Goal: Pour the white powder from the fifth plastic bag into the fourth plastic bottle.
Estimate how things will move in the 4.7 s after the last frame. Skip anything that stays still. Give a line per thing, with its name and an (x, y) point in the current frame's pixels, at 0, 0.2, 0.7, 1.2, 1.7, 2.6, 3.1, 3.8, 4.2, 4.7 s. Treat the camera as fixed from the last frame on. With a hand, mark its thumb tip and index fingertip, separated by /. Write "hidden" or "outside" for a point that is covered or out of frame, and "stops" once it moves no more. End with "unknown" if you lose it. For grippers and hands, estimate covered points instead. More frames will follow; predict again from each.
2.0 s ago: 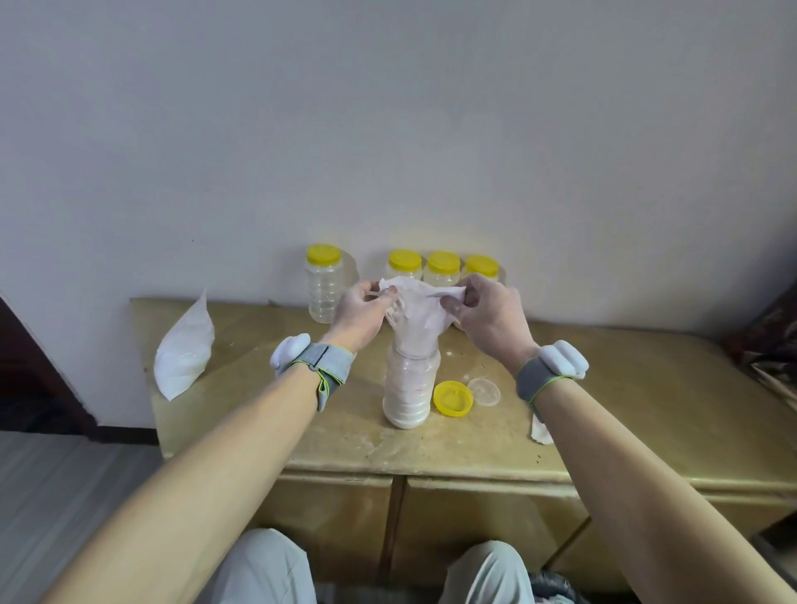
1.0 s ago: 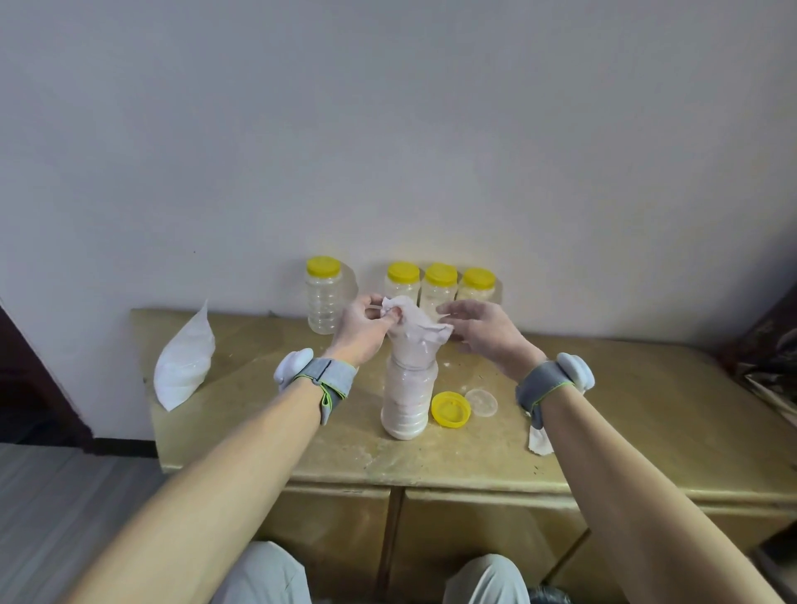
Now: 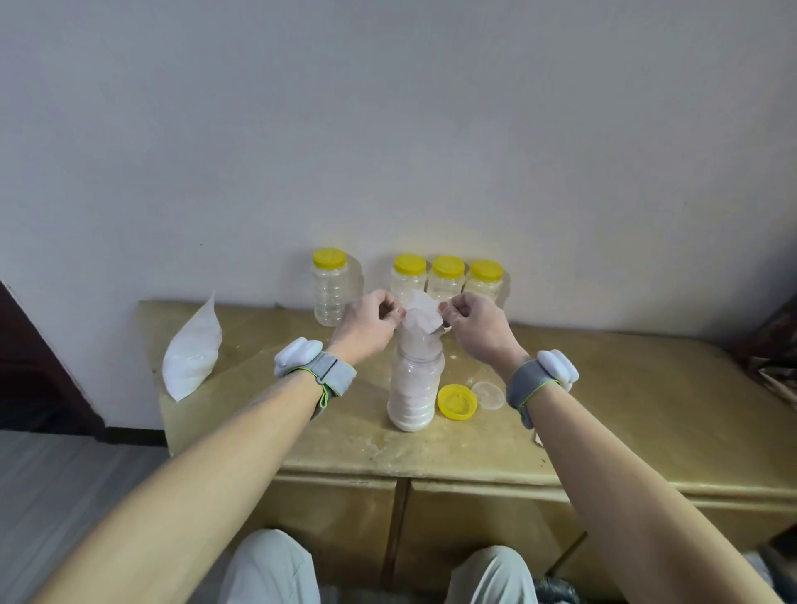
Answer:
translucent plastic zip bag: (421, 324) (423, 324) (424, 323) (424, 325) (419, 323) (424, 321) (423, 317) (421, 305) (429, 322) (439, 313)
left hand: (399, 308)/(396, 312) (396, 305)/(397, 310) (417, 304)/(404, 311) (413, 310)/(409, 307) (415, 306)/(408, 308) (404, 309)/(403, 312) (409, 305)/(403, 310) (414, 303)/(409, 314) (428, 327)/(422, 321) (454, 349)/(433, 343)
right hand: (443, 300)/(444, 310) (446, 301)/(449, 306) (451, 278)/(457, 294) (443, 297)/(458, 314) (436, 304)/(453, 308) (449, 301)/(447, 306) (445, 308)/(456, 311) (421, 318)/(439, 311) (450, 288)/(456, 301) (460, 285)/(450, 284)

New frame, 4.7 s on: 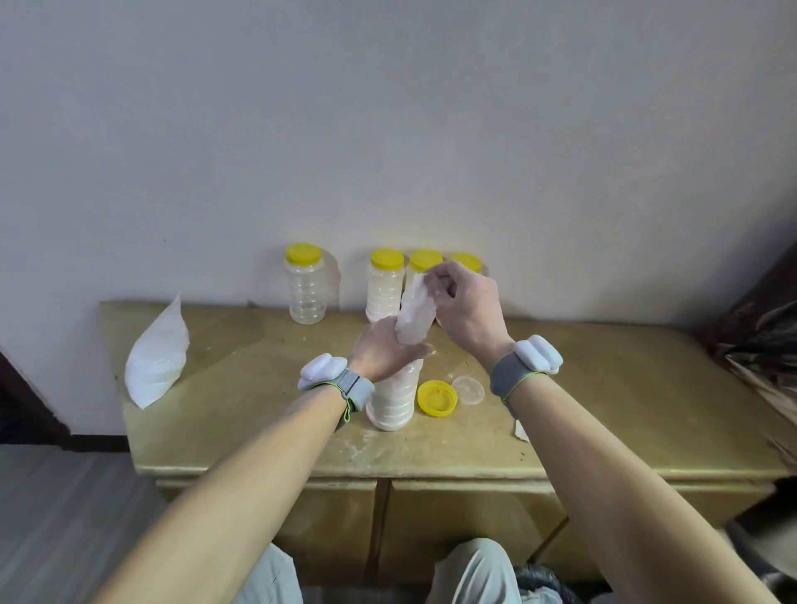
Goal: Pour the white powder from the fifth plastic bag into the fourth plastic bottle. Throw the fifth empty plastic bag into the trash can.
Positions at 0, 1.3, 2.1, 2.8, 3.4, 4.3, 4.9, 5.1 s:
translucent plastic zip bag: (416, 310) (419, 310) (415, 313) (428, 312) (442, 338) (564, 459) outside outside
left hand: (432, 347)/(412, 341) (434, 345)/(413, 335) (432, 348)/(407, 326) (434, 349)/(401, 325) (416, 331)/(402, 306) (514, 417)/(508, 420) (527, 467)/(525, 446) (528, 468)/(524, 446)
right hand: (436, 282)/(427, 280) (445, 268)/(437, 267) (444, 272)/(435, 269) (474, 274)/(468, 269) (468, 375)/(478, 363) (554, 461)/(555, 471) outside outside

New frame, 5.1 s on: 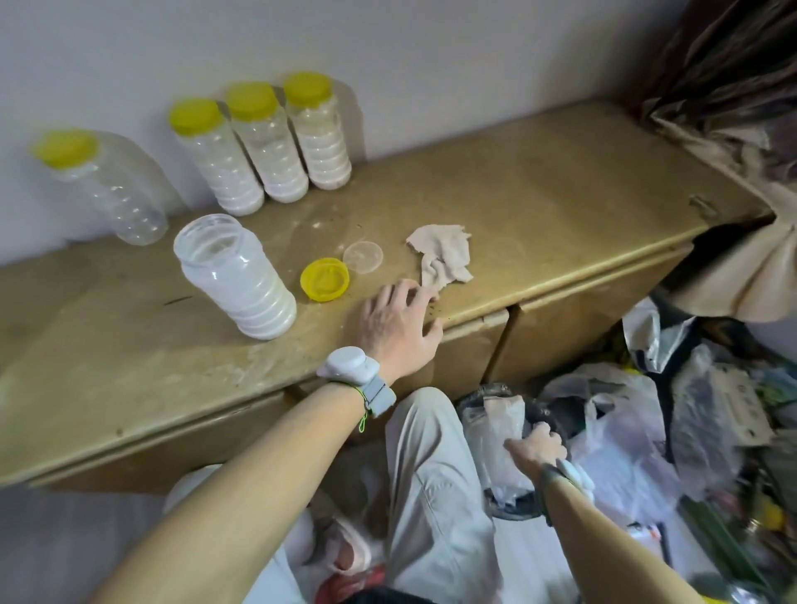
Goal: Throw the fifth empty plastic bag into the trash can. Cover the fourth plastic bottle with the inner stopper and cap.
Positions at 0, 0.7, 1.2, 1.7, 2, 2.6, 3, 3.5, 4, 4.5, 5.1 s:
translucent plastic zip bag: (503, 442) (494, 478) hidden hidden hidden hidden hidden hidden hidden hidden hidden
clear ribbed plastic bottle: (237, 279) (237, 279) (237, 279) (237, 282) (244, 280) (208, 299) (207, 298) (208, 299) (213, 299) (221, 300) (238, 313)
yellow screw cap: (324, 279) (324, 279) (324, 279) (324, 279) (324, 279) (324, 279) (324, 279) (324, 279) (324, 279) (324, 279) (305, 283)
clear round inner stopper: (362, 257) (362, 257) (362, 257) (362, 257) (364, 261) (273, 233) (221, 234) (222, 246) (226, 251) (249, 260) (271, 279)
left hand: (437, 321)/(431, 299) (390, 265)/(392, 249) (250, 226)/(234, 204) (263, 268)/(183, 216) (271, 290)/(213, 258) (226, 320)/(180, 271) (226, 320)/(185, 274) (229, 319)/(187, 274) (233, 319)/(188, 270) (239, 329)/(198, 273) (246, 343)/(218, 284)
right hand: (512, 439)/(535, 434) (411, 310)/(419, 314) (343, 255)/(342, 229) (353, 273)/(369, 245) (353, 280)/(389, 245) (260, 217)/(257, 222) (209, 235)/(203, 220) (217, 240)/(212, 217) (220, 240)/(206, 221) (220, 229)/(216, 207) (301, 304)/(329, 253)

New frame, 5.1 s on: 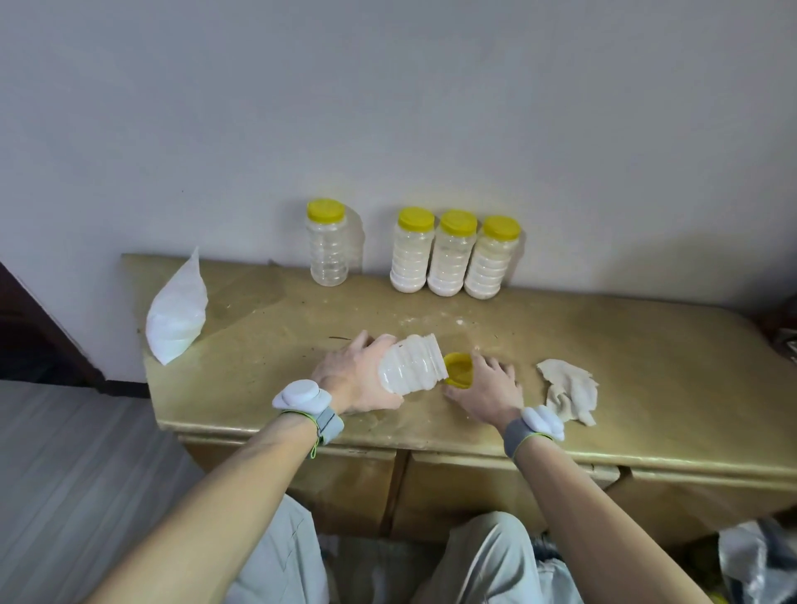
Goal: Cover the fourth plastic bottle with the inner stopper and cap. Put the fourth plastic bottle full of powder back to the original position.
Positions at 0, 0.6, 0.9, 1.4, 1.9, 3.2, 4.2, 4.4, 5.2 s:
clear ribbed plastic bottle: (397, 371) (400, 376) (399, 377) (401, 382) (395, 374) (386, 374) (352, 316) (357, 280) (371, 248)
yellow screw cap: (458, 370) (448, 359) (443, 365) (445, 377) (437, 361) (428, 361) (362, 270) (357, 238) (373, 215)
left hand: (404, 399)/(396, 343) (401, 405)/(398, 349) (401, 404)/(399, 347) (398, 408)/(402, 352) (398, 401)/(393, 344) (394, 402)/(386, 343) (375, 323)/(343, 302) (380, 282)/(344, 263) (371, 267)/(353, 254)
right hand: (443, 384)/(474, 351) (445, 391)/(444, 345) (440, 381)/(435, 353) (439, 341)/(446, 398) (440, 344)/(432, 356) (424, 342)/(428, 365) (390, 333)/(402, 345) (371, 367)/(394, 356) (375, 363)/(396, 359)

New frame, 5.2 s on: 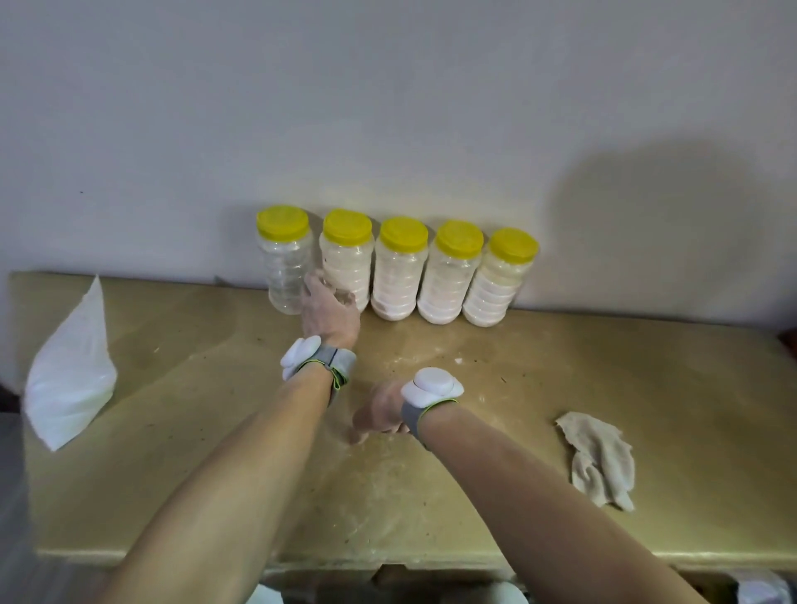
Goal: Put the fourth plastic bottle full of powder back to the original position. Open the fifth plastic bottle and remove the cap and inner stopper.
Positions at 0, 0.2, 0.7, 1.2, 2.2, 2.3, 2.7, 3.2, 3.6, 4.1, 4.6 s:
clear ribbed plastic bottle: (288, 264) (288, 264) (293, 265) (295, 313) (344, 455) (345, 472) (340, 479) (338, 477) (338, 475) stops
yellow screw cap: (283, 223) (283, 223) (286, 220) (277, 258) (395, 454) (397, 477) (391, 477) (393, 470) (394, 466) (440, 458) hidden
clear round inner stopper: hidden hidden hidden hidden hidden hidden hidden hidden hidden (387, 475) (387, 496)
left hand: (347, 295)/(323, 277) (335, 301)/(324, 283) (309, 251)/(288, 214) (302, 267)/(266, 245) (359, 527)/(347, 428) (360, 538)/(350, 445) (357, 542)/(346, 441) (356, 533)/(345, 437) (351, 528)/(341, 435) (353, 518)/(338, 427) (354, 522)/(339, 425)
right hand: (353, 433)/(381, 429) (361, 422)/(383, 427) (354, 434)/(381, 430) (346, 441)/(374, 425) (394, 422)/(388, 455) (381, 431)/(390, 490) (370, 527)/(376, 442) (370, 526)/(373, 433) (377, 527)/(377, 438) (418, 495)/(448, 452) (401, 479)/(396, 489)

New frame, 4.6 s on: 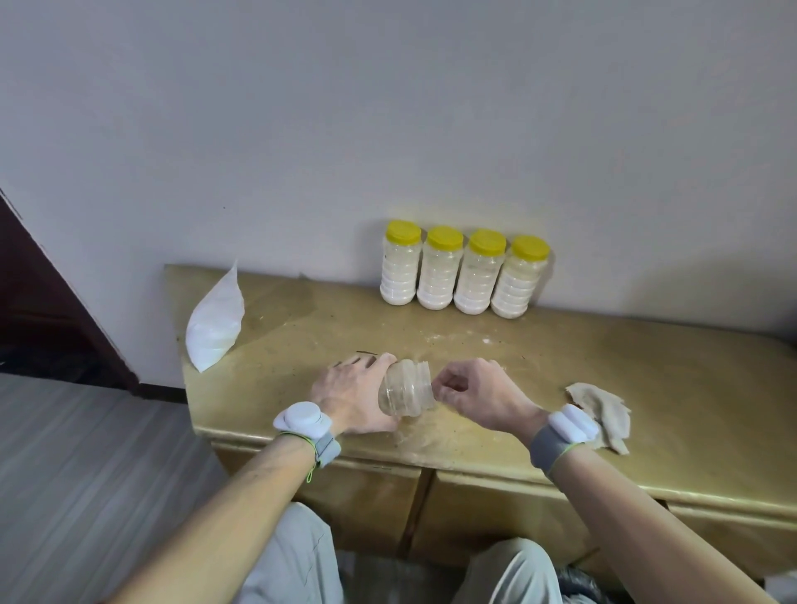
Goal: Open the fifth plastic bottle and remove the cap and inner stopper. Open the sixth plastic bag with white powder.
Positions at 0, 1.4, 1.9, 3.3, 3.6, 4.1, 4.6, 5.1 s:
clear ribbed plastic bottle: (394, 391) (415, 352) (435, 359) stops
clear round inner stopper: (428, 386) (516, 389) (512, 396) stops
plastic zip bag of white powder: (214, 320) (214, 320) (214, 320) (288, 336) (311, 386) (322, 386) stops
left hand: (403, 419)/(394, 359) (443, 366)/(404, 327) (432, 413)/(406, 380) (271, 313)/(267, 323) (311, 354)/(304, 358) (347, 336)/(339, 348) (350, 352)/(348, 357) (335, 351)/(334, 355)
right hand: (437, 389)/(433, 394) (524, 403)/(519, 410) (509, 412)/(505, 421) (314, 393)/(329, 393) (340, 366)/(341, 385) (353, 334)/(345, 345) (357, 351)/(355, 360) (338, 356)/(341, 360)

